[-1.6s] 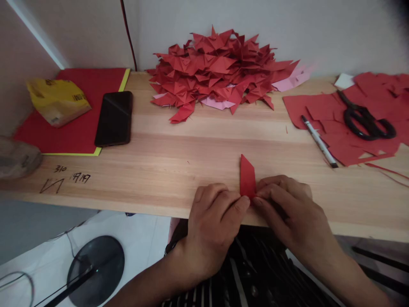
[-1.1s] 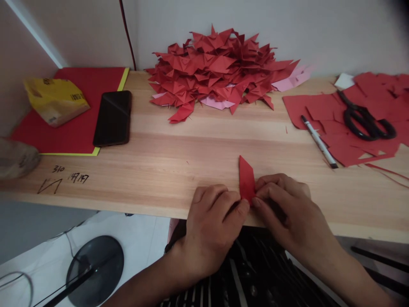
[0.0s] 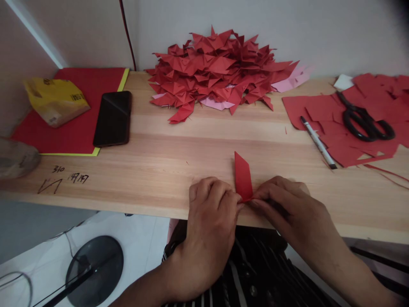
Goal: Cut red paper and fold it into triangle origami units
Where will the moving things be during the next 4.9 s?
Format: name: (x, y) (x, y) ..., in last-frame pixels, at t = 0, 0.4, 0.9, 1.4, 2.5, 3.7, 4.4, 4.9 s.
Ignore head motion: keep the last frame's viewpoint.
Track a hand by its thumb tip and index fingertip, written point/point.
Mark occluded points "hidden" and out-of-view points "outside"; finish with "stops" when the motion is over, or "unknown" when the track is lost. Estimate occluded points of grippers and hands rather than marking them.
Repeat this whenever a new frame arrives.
left hand: (238, 200)/(242, 204) (239, 201)/(238, 206) (237, 208)/(247, 205) (241, 217)/(251, 207) (242, 206)/(247, 206) (239, 205)/(239, 213) (239, 216)/(247, 210) (238, 218)/(246, 213)
right hand: (254, 199)/(257, 205) (253, 197)/(257, 206) (253, 196)/(258, 206) (254, 198)/(259, 208) (260, 205)/(258, 208) (254, 199)/(261, 208) (252, 196)/(258, 207) (251, 193)/(258, 204)

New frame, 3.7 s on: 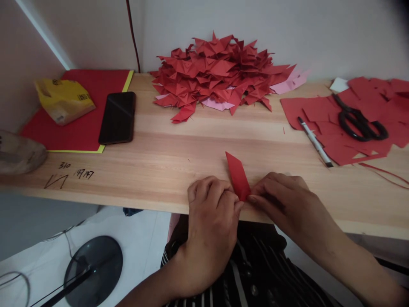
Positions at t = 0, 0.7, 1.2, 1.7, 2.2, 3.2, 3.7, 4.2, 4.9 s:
folded red paper strip: (238, 177) (238, 177) (238, 177) (237, 178) (238, 179) (243, 180) (243, 178) (248, 176) (250, 179)
left hand: (239, 199)/(239, 207) (239, 211)/(246, 204) (238, 213)/(245, 208) (236, 212)/(244, 208) (235, 211)/(244, 207) (233, 220)/(246, 202) (228, 220)/(238, 202) (232, 225)/(240, 201) (232, 223)/(242, 198)
right hand: (253, 194)/(260, 204) (251, 191)/(257, 202) (250, 189)/(257, 200) (252, 189)/(254, 196) (261, 190)/(252, 190) (263, 222)/(248, 206) (249, 218)/(233, 195) (250, 215)/(238, 191) (250, 210)/(241, 186)

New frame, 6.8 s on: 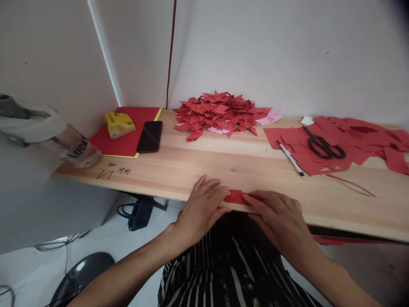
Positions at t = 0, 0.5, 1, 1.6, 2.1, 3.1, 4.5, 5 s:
folded red paper strip: (239, 197) (238, 197) (234, 167) (228, 144) (226, 144) (229, 150) stops
left hand: (231, 210)/(231, 193) (232, 199)/(235, 181) (232, 162)/(227, 149) (226, 140)/(227, 130) (224, 138)/(226, 139) (231, 164)/(231, 165) (226, 166)/(228, 163) (225, 165)/(228, 163)
right hand: (253, 212)/(244, 198) (258, 210)/(249, 204) (243, 174)/(237, 173) (238, 149)/(231, 150) (235, 151)/(230, 153) (235, 151)/(237, 156) (237, 158)/(234, 161) (234, 154)/(237, 158)

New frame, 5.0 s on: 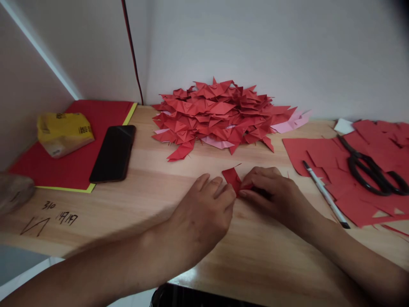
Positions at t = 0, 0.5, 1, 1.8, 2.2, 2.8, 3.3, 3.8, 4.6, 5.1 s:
left hand: (227, 208)/(231, 201) (230, 210)/(236, 200) (234, 216)/(238, 203) (237, 221)/(243, 204) (238, 221)/(243, 204) (245, 224)/(251, 212) (242, 225)/(250, 209) (245, 226)/(252, 212) (244, 226)/(252, 208) (246, 227)/(251, 209)
right hand: (241, 189)/(245, 195) (243, 184)/(248, 191) (242, 183)/(249, 188) (246, 184)/(251, 192) (245, 183)/(251, 192) (245, 185)/(250, 187) (245, 183)/(250, 188) (238, 178)/(250, 186) (266, 205)/(252, 201) (266, 211)/(251, 193)

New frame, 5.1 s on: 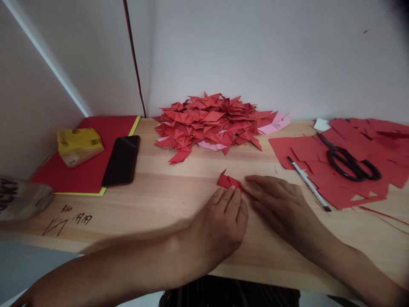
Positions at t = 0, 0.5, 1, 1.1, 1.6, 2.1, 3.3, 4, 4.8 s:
left hand: (240, 216)/(244, 200) (241, 216)/(245, 199) (235, 202)/(243, 190) (235, 203)/(244, 192) (239, 209)/(242, 194) (239, 211)/(241, 195) (235, 213)/(238, 194) stops
right hand: (257, 201)/(244, 187) (256, 203)/(245, 188) (254, 200)/(242, 189) (254, 200)/(242, 189) (255, 200)/(243, 188) (253, 203)/(240, 192) (237, 178)/(239, 184) (235, 179)/(235, 181) (235, 180)/(233, 182)

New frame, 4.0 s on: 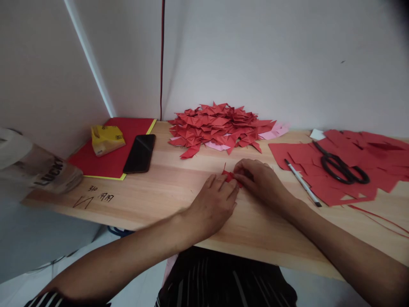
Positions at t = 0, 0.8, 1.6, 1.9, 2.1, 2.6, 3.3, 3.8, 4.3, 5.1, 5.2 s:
folded red paper strip: (231, 177) (227, 174) (227, 176) (226, 176) (226, 176) (226, 176) (224, 175) (222, 176) stops
right hand: (237, 174)/(237, 176) (237, 175)/(235, 176) (237, 176)/(234, 178) (237, 175)/(234, 178) (238, 174)/(233, 177) (238, 172)/(231, 172) (240, 204)/(235, 184) (243, 206)/(235, 184) stops

